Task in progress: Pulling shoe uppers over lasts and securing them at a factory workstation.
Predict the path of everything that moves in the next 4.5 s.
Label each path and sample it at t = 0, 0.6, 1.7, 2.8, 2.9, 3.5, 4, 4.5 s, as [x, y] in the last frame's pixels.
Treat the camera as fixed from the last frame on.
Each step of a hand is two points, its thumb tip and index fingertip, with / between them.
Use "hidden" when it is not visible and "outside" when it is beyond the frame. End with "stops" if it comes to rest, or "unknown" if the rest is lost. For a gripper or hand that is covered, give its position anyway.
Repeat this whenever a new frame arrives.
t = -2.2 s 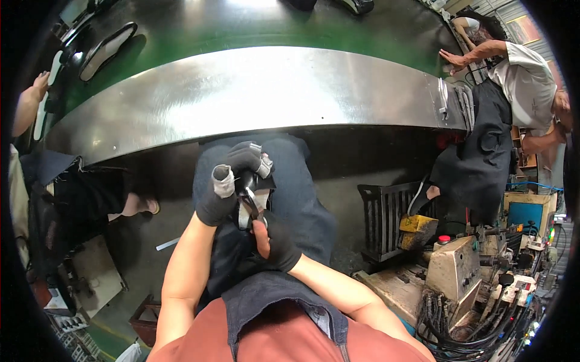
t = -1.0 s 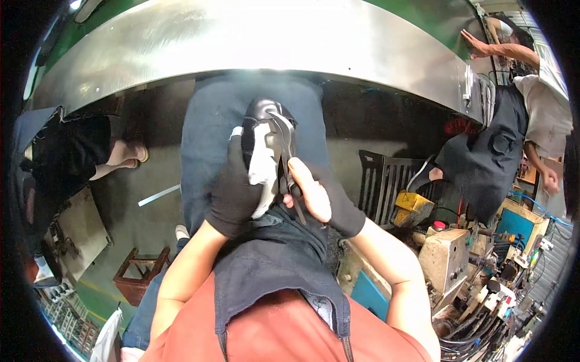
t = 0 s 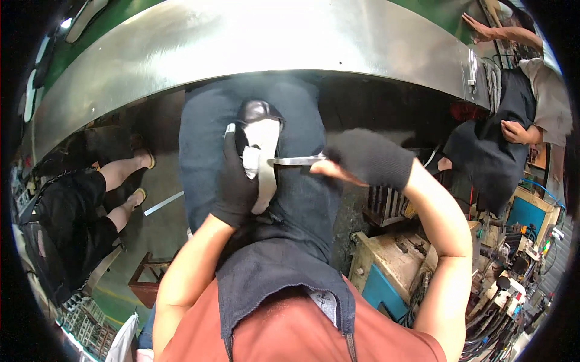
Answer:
metal lasting pliers: [299, 161] [295, 200] [257, 261] [280, 186] [282, 182] [307, 178] [289, 192] [301, 179]
black shoe on last with white insole: [261, 154] [259, 157] [266, 158] [270, 147] [267, 145] [280, 142] [269, 147] [282, 150]
left hand: [260, 153]/[231, 126] [251, 195]/[257, 183] [264, 220]/[244, 185] [263, 198]/[241, 167] [250, 189]/[245, 162] [270, 175]/[244, 145] [228, 140]/[259, 140] [265, 157]/[253, 135]
right hand: [312, 172]/[334, 169] [308, 216]/[316, 220] [275, 261]/[286, 243] [287, 201]/[311, 188] [291, 193]/[312, 176] [320, 191]/[342, 184] [300, 209]/[310, 204] [325, 194]/[340, 182]

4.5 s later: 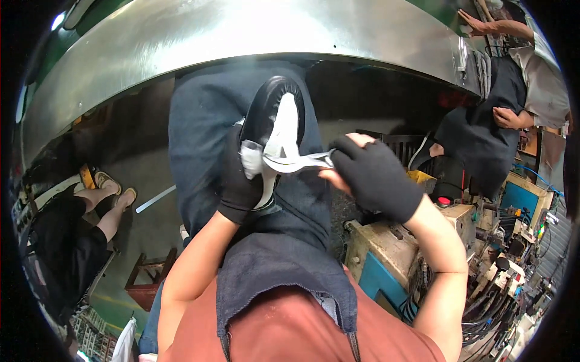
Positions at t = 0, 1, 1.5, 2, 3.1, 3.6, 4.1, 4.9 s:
metal lasting pliers: [299, 163] [252, 183] [261, 194] [285, 171] [282, 185] [281, 182] [277, 180] [289, 158]
black shoe on last with white insole: [275, 138] [262, 137] [262, 138] [232, 24] outside stops
black shoe on last with white insole: [78, 11] [78, 11] [78, 11] [78, 11] outside outside outside [244, 148]
left hand: [260, 143]/[246, 121] [271, 163]/[259, 125] [271, 184]/[239, 121] [225, 1]/outside unknown
right hand: [324, 178]/[339, 165] [274, 209]/[283, 180] [288, 206]/[296, 193] [291, 191]/[290, 196] [291, 188]/[282, 192] [287, 182]/[278, 187] [285, 191]/[275, 193] [295, 191]/[281, 194]

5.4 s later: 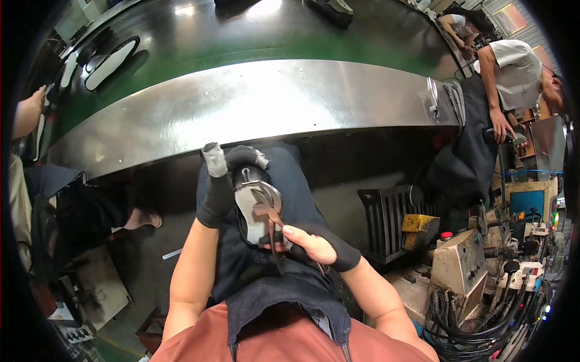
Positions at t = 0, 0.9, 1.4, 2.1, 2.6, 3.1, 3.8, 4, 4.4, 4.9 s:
metal lasting pliers: [272, 215] hidden hidden [289, 200] [290, 217] [281, 238] [283, 249] [297, 245] [273, 246] [256, 322]
black shoe on last with white insole: [258, 208] [259, 254] [261, 260] [257, 204] [264, 196] [260, 204] [264, 203] [265, 200] [259, 204] [264, 203]
left hand: [210, 150]/[261, 168] [208, 247]/[263, 225] [236, 244]/[265, 226] [266, 222]/[242, 200] [267, 208]/[249, 188] [281, 214]/[244, 183] [260, 245]/[247, 229] [270, 231]/[257, 219] [270, 248]/[257, 224] [276, 243]/[257, 228]
right hand: [285, 225]/[264, 232] [286, 300]/[284, 282] [293, 300]/[291, 284] [296, 215]/[303, 221] [299, 222]/[309, 216] [302, 249]/[317, 231] [296, 257]/[306, 249] [312, 250]/[325, 246] [288, 256]/[293, 245] [277, 306]/[284, 286]

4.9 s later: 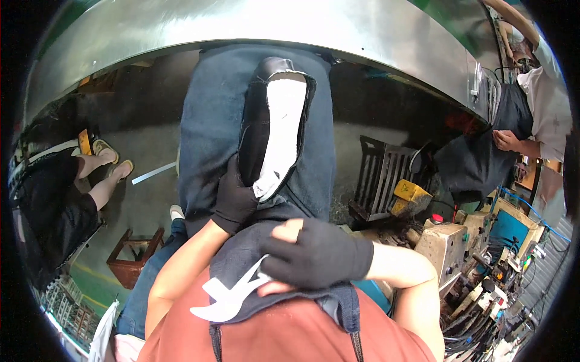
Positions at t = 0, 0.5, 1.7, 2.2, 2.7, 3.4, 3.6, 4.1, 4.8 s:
metal lasting pliers: [237, 291] [264, 221] [281, 160] [290, 159] [282, 154] [276, 188] [250, 186] [305, 173] [248, 226]
black shoe on last with white insole: [276, 129] [276, 131] [271, 117] [266, 112] [266, 120] [271, 117] [262, 120] [271, 126] [267, 117]
left hand: [272, 180]/[251, 155] [272, 198]/[251, 152] [267, 177]/[243, 137] [257, 144]/[242, 121] [239, 117]/[269, 128] [267, 140]/[259, 116] [226, 121]/[252, 121] [263, 125]/[255, 103] [274, 172]/[259, 115]
right hand: [268, 274]/[278, 245] [279, 227]/[294, 212] [291, 169]/[314, 150] [304, 179]/[320, 173] [298, 171]/[301, 178] [307, 205]/[326, 184] [271, 221]/[288, 200] [319, 194]/[325, 192] [282, 196]/[297, 179]

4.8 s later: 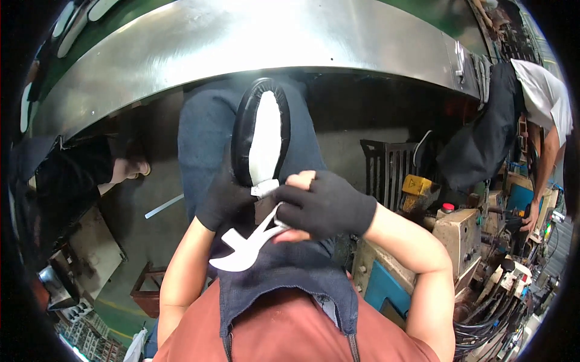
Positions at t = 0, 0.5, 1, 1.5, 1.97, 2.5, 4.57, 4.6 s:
metal lasting pliers: [252, 244] [312, 182] [308, 180] [319, 182] [317, 181] [316, 177] hidden hidden
black shoe on last with white insole: [261, 140] [234, 104] outside stops
black shoe on last with white insole: [104, 7] [104, 7] [104, 7] outside outside [145, 70] [258, 233] [258, 233]
left hand: [271, 191]/[250, 141] [230, 86]/[232, 75] [261, 155]/[263, 135] outside/[97, 0] [136, 7]/[115, 9] [109, 92]/[108, 64] [274, 282]/[253, 188] [274, 283]/[253, 190]
right hand: [279, 213]/[291, 195] [319, 190]/[315, 170] [314, 188]/[301, 187] [312, 190]/[302, 176] [308, 187]/[300, 173] [321, 184]/[312, 165] [293, 282]/[296, 260] [293, 282]/[296, 260]

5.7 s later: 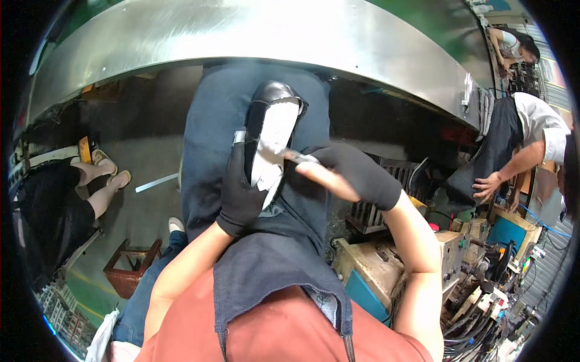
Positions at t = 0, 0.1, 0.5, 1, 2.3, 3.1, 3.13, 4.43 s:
metal lasting pliers: [297, 157] [278, 157] [296, 167] [275, 179] [302, 192] [310, 183] [315, 179] [293, 164]
black shoe on last with white insole: [274, 145] [273, 142] [276, 140] [266, 144] [273, 158] [288, 144] [278, 140] [274, 141]
left hand: [273, 172]/[240, 135] [274, 172]/[241, 135] [266, 142]/[256, 117] [267, 190]/[238, 144] [255, 190]/[241, 162] [267, 168]/[246, 140] [267, 167]/[244, 139] [254, 142]/[256, 129]
right hand: [298, 168]/[314, 171] [293, 172]/[315, 170] [305, 168]/[312, 182] [287, 192]/[297, 189] [312, 207]/[312, 207] [322, 194]/[332, 192] [327, 193]/[342, 190] [304, 182]/[317, 173]

